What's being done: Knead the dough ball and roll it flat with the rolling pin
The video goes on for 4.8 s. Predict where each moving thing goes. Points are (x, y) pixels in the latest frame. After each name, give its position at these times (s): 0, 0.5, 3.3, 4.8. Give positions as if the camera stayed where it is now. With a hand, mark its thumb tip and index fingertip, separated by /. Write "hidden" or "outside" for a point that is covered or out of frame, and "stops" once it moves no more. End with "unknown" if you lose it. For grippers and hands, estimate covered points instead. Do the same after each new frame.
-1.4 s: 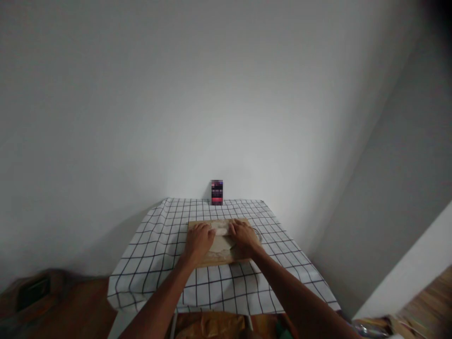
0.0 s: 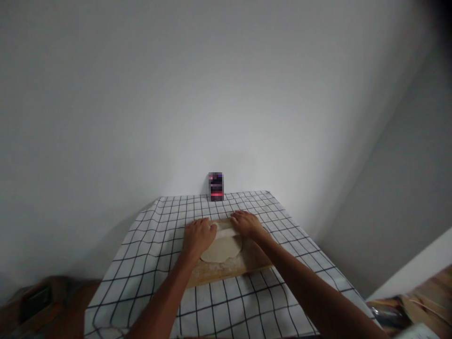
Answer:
wooden rolling pin: (225, 233) (226, 244) (228, 246) (228, 251)
left hand: (211, 225)/(209, 222) (213, 231)/(213, 233) unknown
right hand: (232, 217)/(231, 219) (236, 241)/(232, 232) (246, 239)/(243, 243) (246, 242)/(244, 247)

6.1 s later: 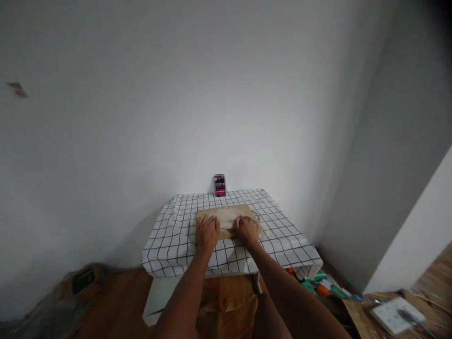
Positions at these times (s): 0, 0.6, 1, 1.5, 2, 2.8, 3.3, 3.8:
wooden rolling pin: (227, 225) (225, 218) (224, 214) (224, 213) (224, 217) (219, 220) (222, 217) (219, 219)
left hand: (217, 220)/(218, 218) (216, 209)/(215, 213) (215, 202)/(214, 208) (216, 202)/(214, 207) (214, 209)/(215, 211) (213, 210)/(214, 214) (215, 201)/(213, 208) (211, 207)/(210, 211)
right hand: (240, 218)/(239, 224) (232, 209)/(234, 214) (232, 203)/(235, 208) (233, 202)/(235, 206) (233, 210)/(234, 213) (224, 211)/(227, 213) (225, 205)/(228, 208) unknown

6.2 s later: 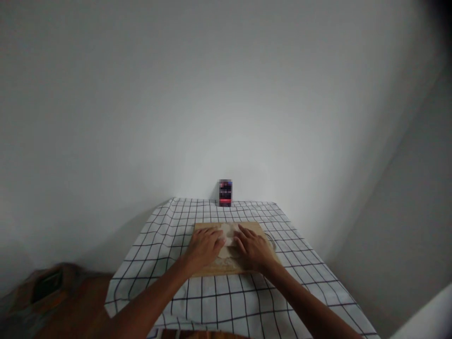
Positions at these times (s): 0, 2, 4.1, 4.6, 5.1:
wooden rolling pin: (229, 242) (225, 231) (266, 216) (264, 215) (243, 237)
left hand: (222, 238)/(223, 233) (215, 222)/(215, 225) unknown
right hand: (236, 239)/(234, 235) (234, 224)/(235, 223) (272, 231)/(269, 231) (271, 231)/(268, 233) (251, 242)/(257, 247)

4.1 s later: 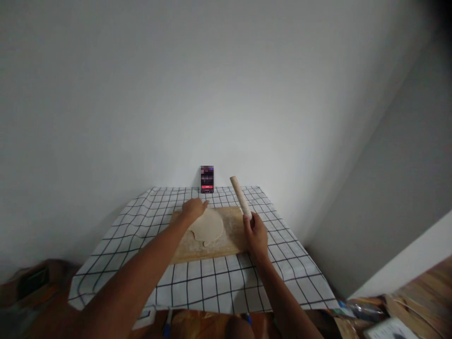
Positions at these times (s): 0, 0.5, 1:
wooden rolling pin: (242, 201) (241, 200) (218, 222)
right hand: (247, 215)/(245, 215) (245, 215)/(245, 217) (225, 227)/(233, 231)

